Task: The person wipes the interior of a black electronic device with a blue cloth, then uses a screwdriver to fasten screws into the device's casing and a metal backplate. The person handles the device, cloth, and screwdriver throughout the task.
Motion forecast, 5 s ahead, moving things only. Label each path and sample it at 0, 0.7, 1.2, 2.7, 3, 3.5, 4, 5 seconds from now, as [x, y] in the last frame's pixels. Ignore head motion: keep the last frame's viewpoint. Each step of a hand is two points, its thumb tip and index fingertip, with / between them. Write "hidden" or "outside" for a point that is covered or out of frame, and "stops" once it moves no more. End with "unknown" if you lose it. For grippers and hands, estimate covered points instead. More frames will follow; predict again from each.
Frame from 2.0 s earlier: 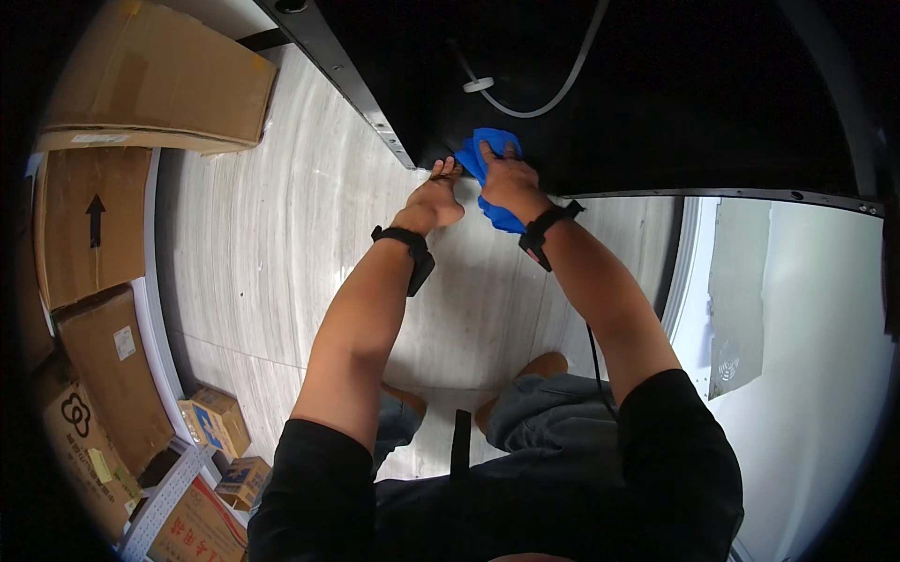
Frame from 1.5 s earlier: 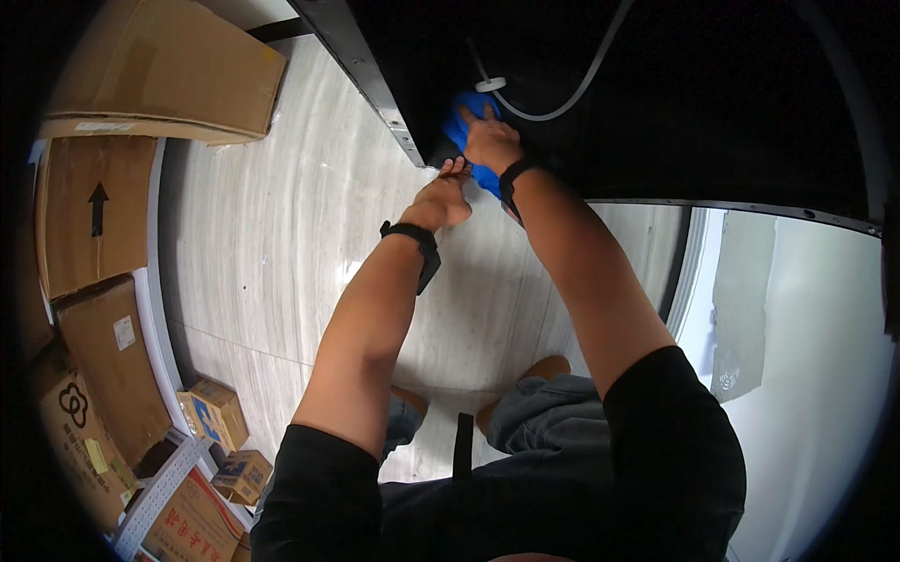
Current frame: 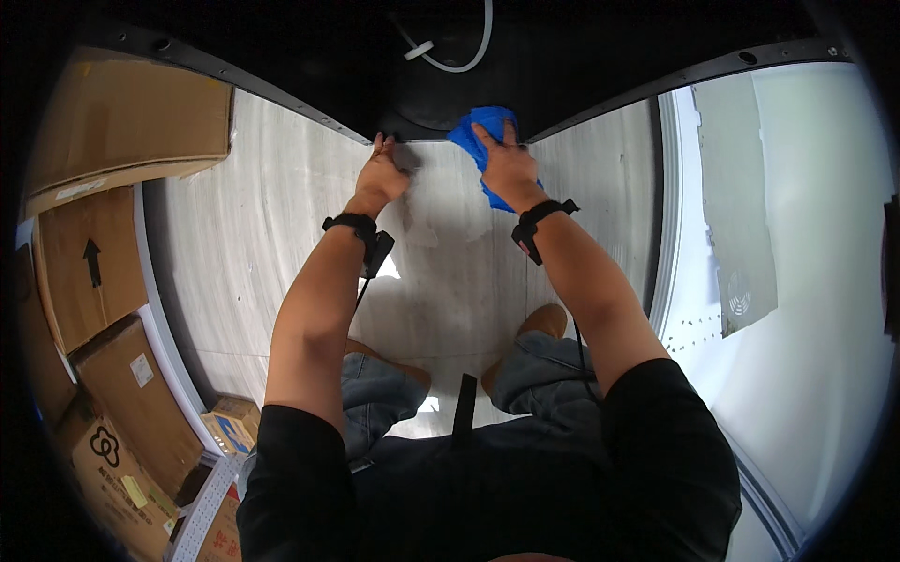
blue microfiber cloth: [488, 149] [431, 167] [456, 162] [504, 158] [509, 161] [426, 155] [490, 164] [423, 165]
left hand: [401, 170]/[389, 133] [399, 166]/[385, 133] [395, 174]/[387, 134] [382, 166]/[385, 133] [383, 164]/[389, 130] [391, 156]/[377, 128] [384, 162]/[377, 127] [376, 179]/[378, 146]
right hand: [492, 167]/[478, 124] [437, 168]/[428, 121] [458, 174]/[469, 124] [518, 172]/[492, 153] [517, 179]/[493, 153] [408, 171]/[394, 156] [494, 181]/[475, 151] [435, 169]/[425, 119]

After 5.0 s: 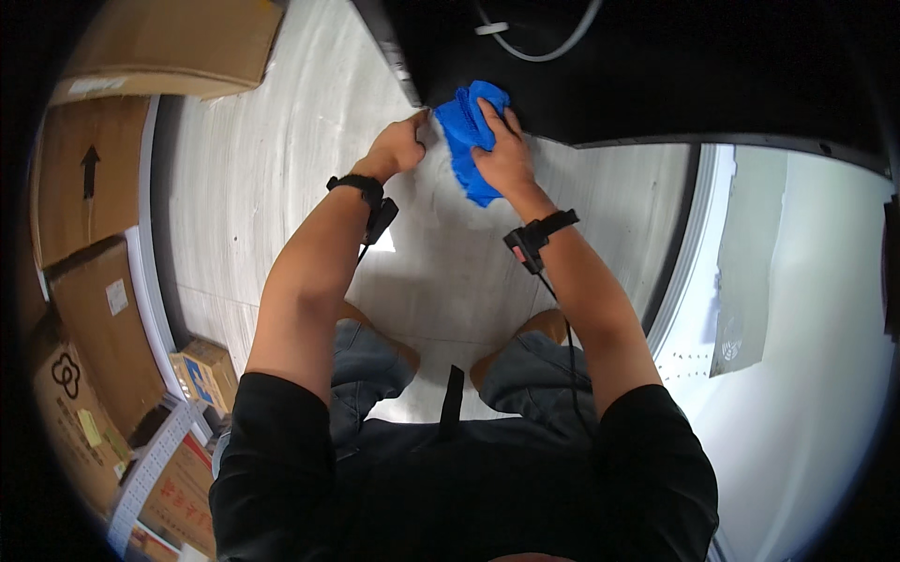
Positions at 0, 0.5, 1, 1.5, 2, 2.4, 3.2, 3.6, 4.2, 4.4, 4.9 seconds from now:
blue microfiber cloth: [470, 140] [465, 111] [472, 112] [465, 136] outside outside hidden hidden [733, 419] hidden hidden
left hand: [413, 143]/[422, 111] [408, 145]/[418, 118] [416, 108]/[398, 85] [382, 45]/[363, 7] outside outside unknown
right hand: [479, 148]/[484, 96] [458, 132]/[435, 113] [457, 132]/[439, 112] [477, 143]/[452, 107] outside outside unknown

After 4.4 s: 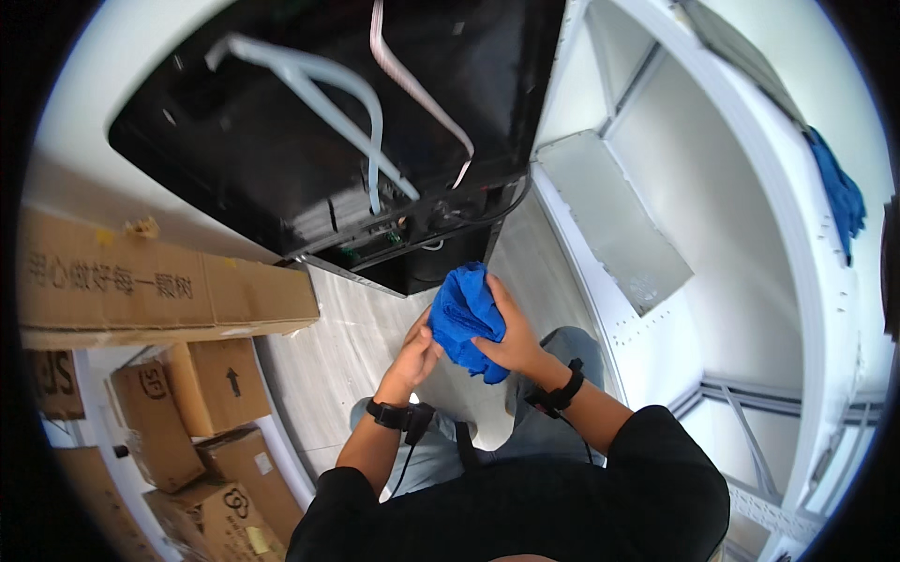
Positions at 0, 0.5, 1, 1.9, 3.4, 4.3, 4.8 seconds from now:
blue microfiber cloth: [465, 319] [732, 328] hidden [855, 415] [863, 400] stops
gray-handled screwdriver: hidden [831, 447] [831, 447] [829, 431] [800, 120] hidden [727, 64]
black back cover panel: [738, 59] [738, 59] [738, 59] [738, 59] [735, 60] outside [393, 88]
left hand: [429, 327]/[448, 296] [580, 272]/[607, 276] [855, 394]/[835, 366] [821, 428]/[840, 389] [676, 63]/[652, 49] outside [207, 243]/[200, 251]
right hand: [478, 336]/[491, 274] [644, 418]/[698, 290] [827, 471]/[846, 422] [813, 447]/[824, 445] [790, 111]/[788, 123] [800, 23]/[785, 15] [674, 76]/[672, 70]

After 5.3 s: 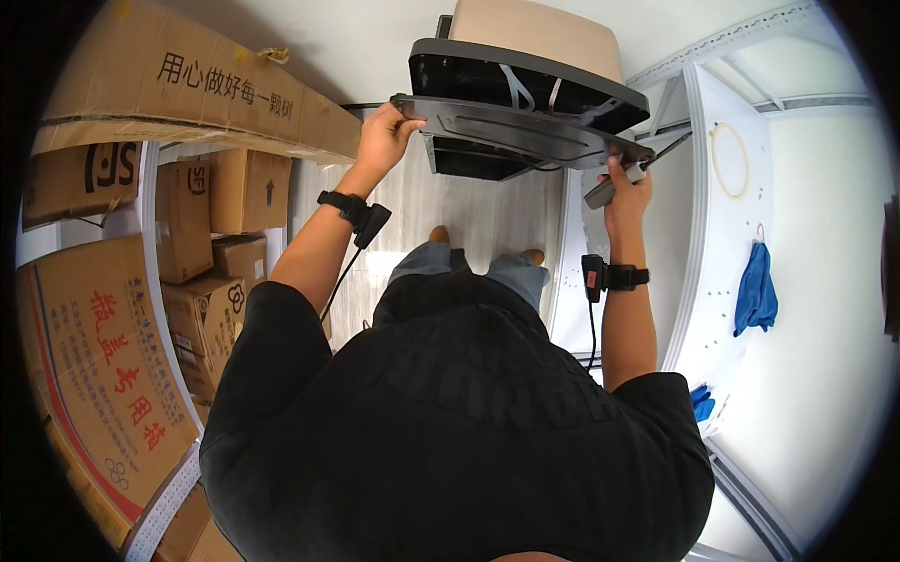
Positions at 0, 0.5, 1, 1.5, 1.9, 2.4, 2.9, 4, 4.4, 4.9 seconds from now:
gray-handled screwdriver: [634, 171] [630, 161] [623, 153] [620, 151] [615, 156] [620, 115] [605, 113] [666, 175] [677, 302] [693, 370]
black back cover panel: [517, 133] [519, 131] [519, 123] [532, 126] [528, 123] [521, 116] [516, 111] [537, 113] [507, 103] [507, 103]
left hand: [421, 121]/[417, 118] [424, 121]/[420, 117] [430, 106]/[407, 85] [467, 96]/[451, 86] [470, 93]/[450, 85] [470, 87]/[454, 77] [471, 72]/[463, 42] [540, 85]/[540, 51] [673, 206]/[680, 201] [714, 315]/[722, 308]
right hand: [612, 157]/[622, 145] [608, 148]/[618, 137] [603, 139]/[614, 131] [598, 140]/[608, 133] [594, 147]/[616, 133] [607, 109]/[634, 79] [599, 106]/[613, 85] [643, 160]/[657, 158] [664, 304]/[676, 295] [688, 375]/[694, 363]

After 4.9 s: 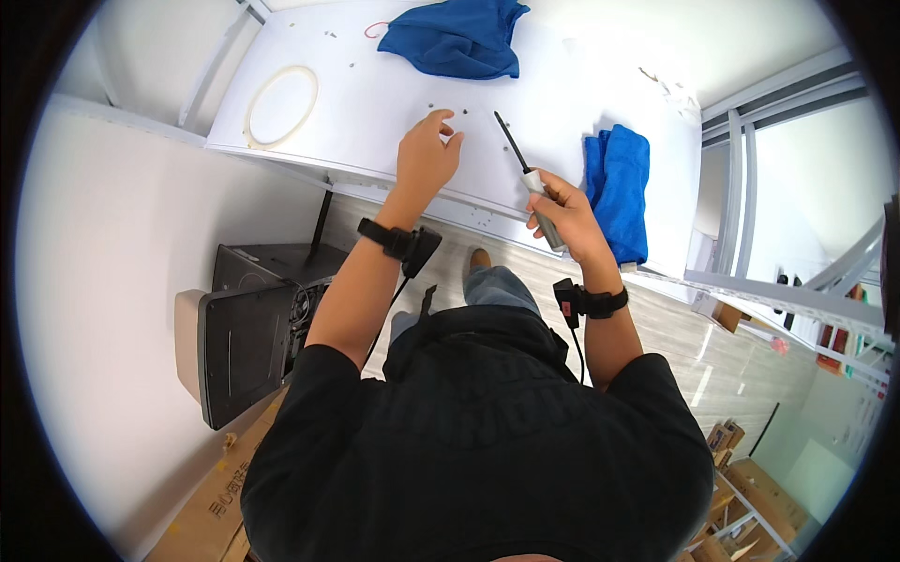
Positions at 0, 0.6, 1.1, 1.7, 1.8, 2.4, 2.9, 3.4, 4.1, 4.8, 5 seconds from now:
gray-handled screwdriver: [533, 183] [537, 154] [445, 187] [335, 306] [321, 326] [278, 374] [264, 381] [255, 381] [253, 378] [246, 386] [254, 375]
black back cover panel: [247, 351] [247, 351] [247, 351] [247, 351] [247, 351] [251, 340] [254, 332] [251, 332] stops
small screw: [464, 111] [462, 110] [357, 167] [267, 305] [256, 324] [224, 358] [209, 371] [206, 374] [207, 373] [202, 382] [208, 371]
left hand: [457, 137]/[450, 119] [461, 110]/[460, 114] [350, 170]/[359, 168] [268, 299]/[276, 298] [255, 318]/[263, 316] [218, 376]/[198, 370] [217, 359]/[203, 356] stops
right hand: [530, 201]/[529, 173] [549, 185]/[547, 153] [476, 208]/[457, 180] [362, 322]/[347, 297] [344, 342]/[332, 318] [297, 387]/[289, 371] [279, 394]/[275, 376] [277, 400]/[267, 378] [273, 390]/[272, 362] [267, 402]/[273, 371] [276, 391]/[285, 359]

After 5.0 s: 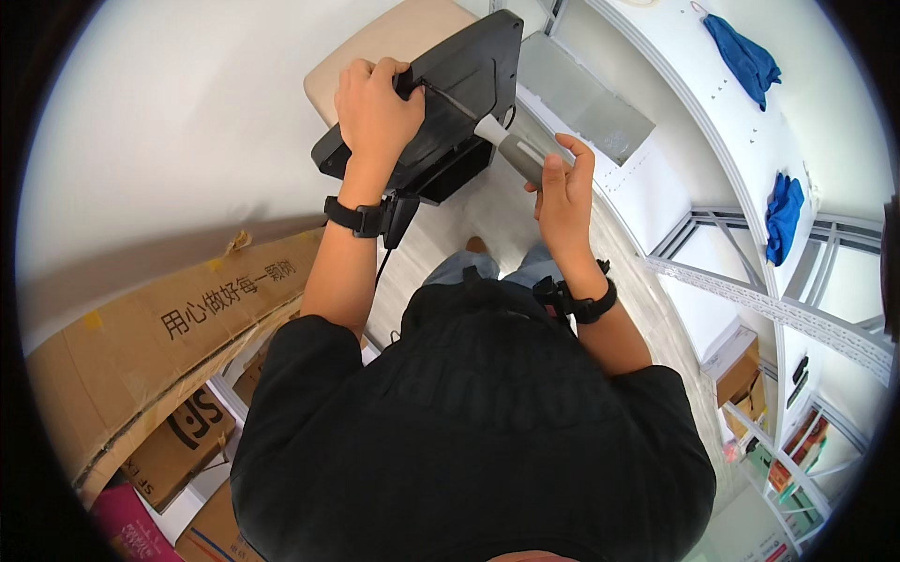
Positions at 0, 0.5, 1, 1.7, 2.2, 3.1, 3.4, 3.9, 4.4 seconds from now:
gray-handled screwdriver: [491, 131] [491, 130] [490, 130] [485, 133] [619, 147] [765, 197] [767, 191] [748, 150] [692, 118]
small screw: [754, 132] [754, 132] [754, 132] [754, 132] [754, 132] [754, 132] [753, 130] [739, 87] [661, 56]
left hand: [416, 87]/[405, 69] [414, 86]/[403, 68] [415, 86]/[404, 68] [415, 85]/[405, 68] [448, 62]/[438, 44] [740, 131]/[740, 122] [742, 129]/[740, 125] [719, 79]/[722, 83] [629, 55]/[638, 59]
right hand: [532, 163]/[560, 141] [537, 161]/[562, 139] [528, 168]/[560, 136] [510, 174]/[524, 149] [655, 185]/[632, 175] [773, 225]/[764, 217] [776, 218]/[767, 210] [768, 177]/[757, 167] [719, 145]/[710, 134]

